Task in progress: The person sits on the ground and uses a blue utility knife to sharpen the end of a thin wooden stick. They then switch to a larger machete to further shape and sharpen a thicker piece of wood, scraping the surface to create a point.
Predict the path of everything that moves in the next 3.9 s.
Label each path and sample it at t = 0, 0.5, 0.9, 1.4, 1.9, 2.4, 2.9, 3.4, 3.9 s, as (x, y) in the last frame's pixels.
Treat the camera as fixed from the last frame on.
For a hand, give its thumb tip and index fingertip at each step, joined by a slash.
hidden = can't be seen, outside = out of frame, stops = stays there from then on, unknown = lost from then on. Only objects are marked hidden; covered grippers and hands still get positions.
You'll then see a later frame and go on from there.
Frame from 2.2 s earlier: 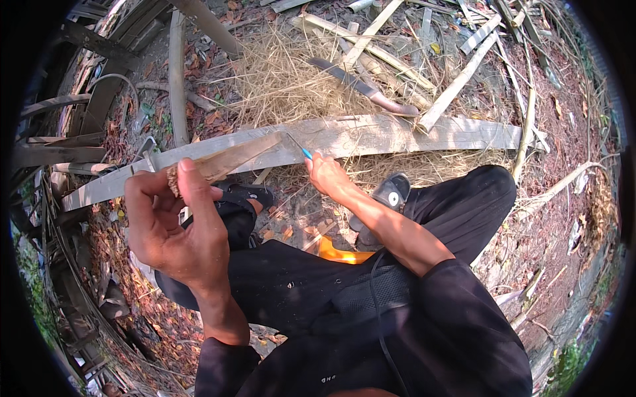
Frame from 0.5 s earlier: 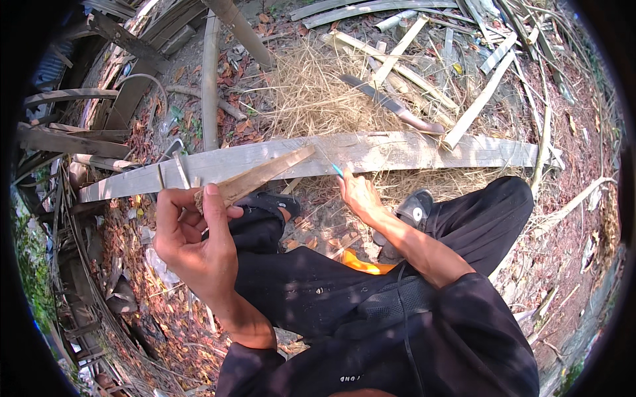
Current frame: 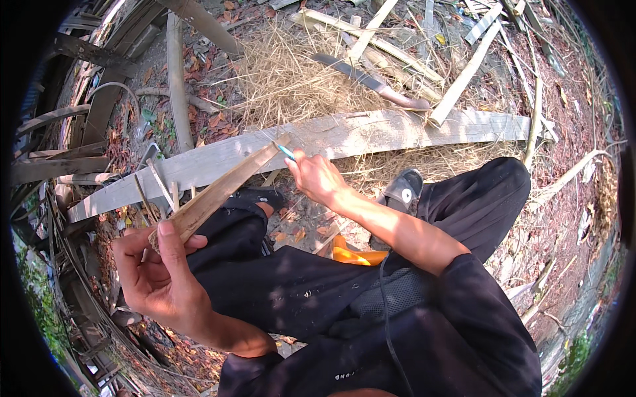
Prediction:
blue utility knife: (288, 154) (318, 151) (282, 164) (310, 148) (298, 151) (294, 147) (300, 143) (297, 142) (290, 155)
left hand: (161, 223)/(156, 233) (159, 226)/(152, 232) (170, 233)/(161, 232) (158, 226)/(151, 232) (169, 221)/(162, 228) (167, 235)/(158, 244) (175, 236)/(168, 245) (171, 236)/(164, 243) (170, 234)/(164, 248)
right hand: (291, 162)/(301, 160) (316, 163)/(326, 159) (286, 175)/(299, 171) (309, 161)/(321, 160) (301, 160)/(315, 160) (299, 158)/(307, 160) (304, 151)/(314, 154) (300, 155)/(309, 156) (295, 162)/(306, 163)

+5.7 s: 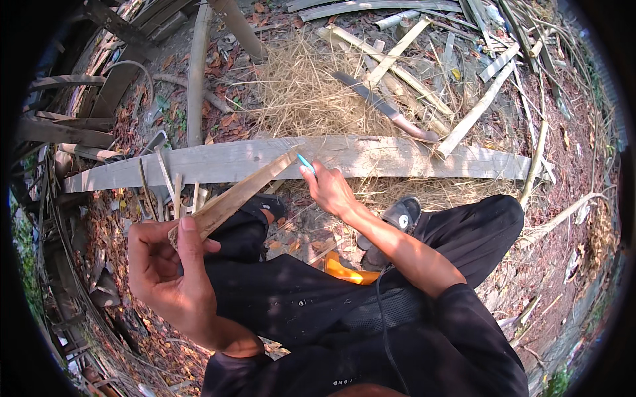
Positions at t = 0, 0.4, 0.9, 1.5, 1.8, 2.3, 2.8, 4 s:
flat bamboo stick: (241, 192) (238, 191) (236, 193) (224, 194) (234, 197) (249, 195) (266, 196) (249, 185)
blue utility knife: (305, 163) (322, 165) (321, 165) (263, 196) (278, 201) (308, 222) (300, 200) (313, 157)
left hand: (183, 217)/(177, 231) (173, 217)/(170, 227) (178, 229)/(168, 223) (183, 222)/(169, 208) (189, 224)/(182, 215) (199, 228)/(198, 217) (214, 232)/(210, 222) (190, 226)/(184, 214)
right hand: (304, 171)/(314, 173) (322, 175)/(330, 177) (321, 172)/(330, 177) (274, 217)/(280, 208) (290, 226)/(307, 223) (314, 248)/(334, 240) (313, 211)/(323, 212) (315, 172)/(323, 175)

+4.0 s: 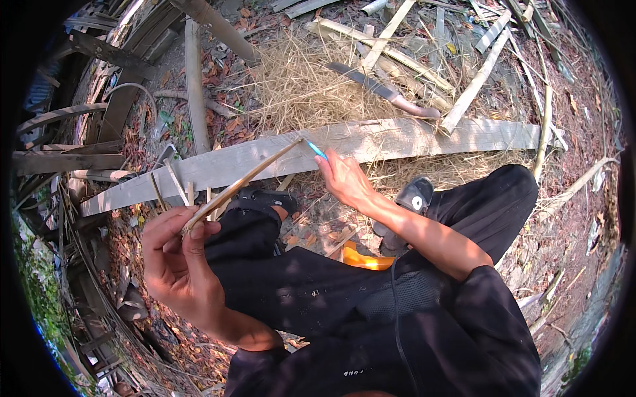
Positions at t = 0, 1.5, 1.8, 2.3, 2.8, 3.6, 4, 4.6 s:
flat bamboo stick: (243, 181) (240, 191) (248, 189) (242, 185) (237, 183) (232, 181) (227, 181) (235, 186)
blue utility knife: (316, 150) (277, 206) (336, 178) (323, 156) (313, 157) (319, 153) (314, 156) (323, 153)
left hand: (193, 225)/(186, 214) (197, 228)/(192, 219) (206, 225)/(201, 216) (197, 229)/(193, 217) (188, 221)/(182, 210) (177, 218)/(166, 204) (157, 215)/(151, 208) (158, 218)/(155, 212)
right hand: (319, 164)/(328, 167) (288, 214)/(306, 212) (338, 189)/(349, 192) (325, 170)/(335, 177) (318, 162)/(328, 167) (318, 160)/(328, 168) (313, 165)/(323, 168) (323, 161)/(334, 166)

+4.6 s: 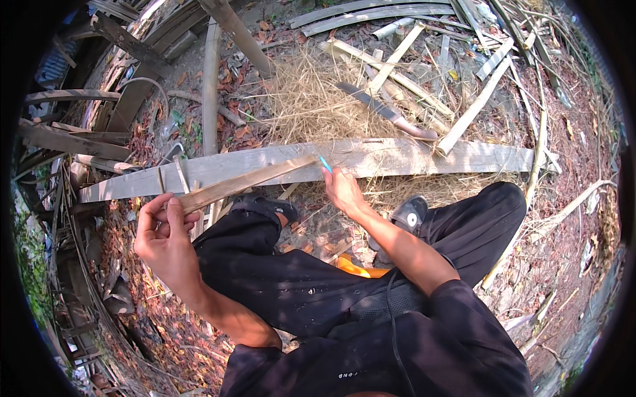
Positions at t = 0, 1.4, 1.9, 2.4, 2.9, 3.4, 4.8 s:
flat bamboo stick: (248, 180) (265, 184) (269, 174) (259, 166) (272, 170) (269, 176) (287, 180)
blue utility knife: (326, 165) (288, 223) (296, 214) (314, 184) (280, 205) (322, 186) (320, 183)
left hand: (172, 200)/(169, 194) (236, 207)/(222, 200) (235, 194)/(226, 179) (211, 181)/(210, 170) (224, 188)/(215, 177) (233, 188)/(227, 176) (253, 188)/(247, 180)
right hand: (326, 171)/(335, 178) (297, 256)/(308, 238) (304, 244)/(322, 231) (317, 214)/(329, 209) (290, 232)/(304, 226) (331, 207)/(344, 208) (321, 193)/(333, 188)

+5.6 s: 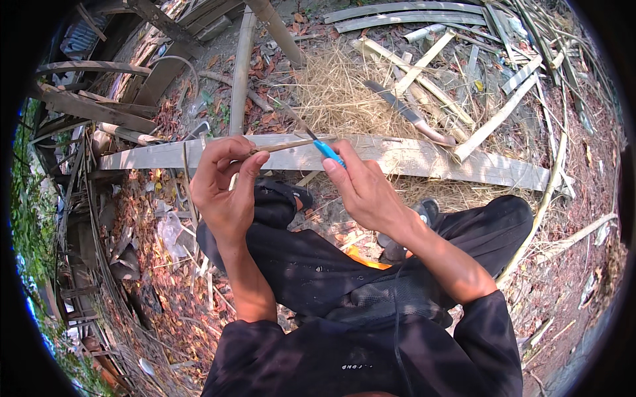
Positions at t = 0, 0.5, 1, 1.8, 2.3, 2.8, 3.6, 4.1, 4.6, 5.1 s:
flat bamboo stick: (286, 145) (299, 146) (296, 143) (298, 143) (319, 130) (328, 114) (315, 116) (303, 121) (307, 123) (286, 122)
blue utility knife: (326, 150) (337, 161) (345, 177) (342, 163) (337, 144) (364, 129) (339, 142) (367, 146) (338, 147) (369, 140)
left hand: (260, 156)/(243, 142) (268, 165)/(259, 158) (270, 144)/(261, 135) (266, 146)/(258, 137) (292, 124)/(284, 115) (292, 96)/(286, 87) (287, 100)/(278, 89) (255, 110)/(247, 102) (268, 115)/(252, 104) (231, 108)/(225, 103)
right hand: (331, 162)/(338, 160) (335, 177)/(345, 175) (349, 164)/(346, 190) (343, 164)/(348, 182) (334, 155)/(343, 157) (376, 128)/(370, 144) (335, 153)/(343, 154) (363, 149)/(364, 157) (335, 156)/(343, 158) (369, 141)/(366, 153)

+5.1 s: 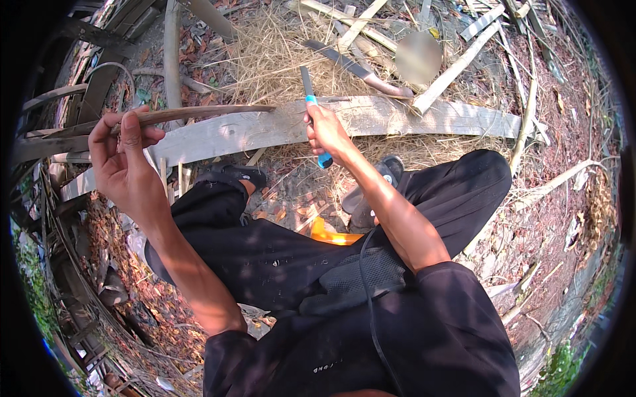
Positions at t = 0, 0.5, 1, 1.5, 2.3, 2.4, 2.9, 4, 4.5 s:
flat bamboo stick: (199, 110) (197, 108) (181, 112) (185, 130) (197, 132) (195, 131) (191, 135) (188, 146) (193, 146)
blue utility knife: (312, 104) (359, 121) stops
machete with wooden handle: (358, 70) (355, 66) (355, 63) (298, 65) (382, 40) (384, 38) (356, 45) (322, 86) (295, 109)
left hand: (131, 115)/(127, 110) (142, 115)/(136, 107) (148, 114)/(142, 101) (149, 128)/(144, 117) (153, 137)/(145, 125) (153, 135)/(145, 124) (150, 141)/(143, 128) (147, 155)/(137, 150) (144, 159)/(135, 153)
right hand: (313, 105)/(312, 119) (371, 92)/(377, 79) (378, 84)/(388, 78) (343, 114)/(343, 132) (407, 90)/(416, 82) (416, 85)/(424, 77) (371, 126)/(380, 147) (334, 160)/(346, 164) (346, 171)/(353, 171)

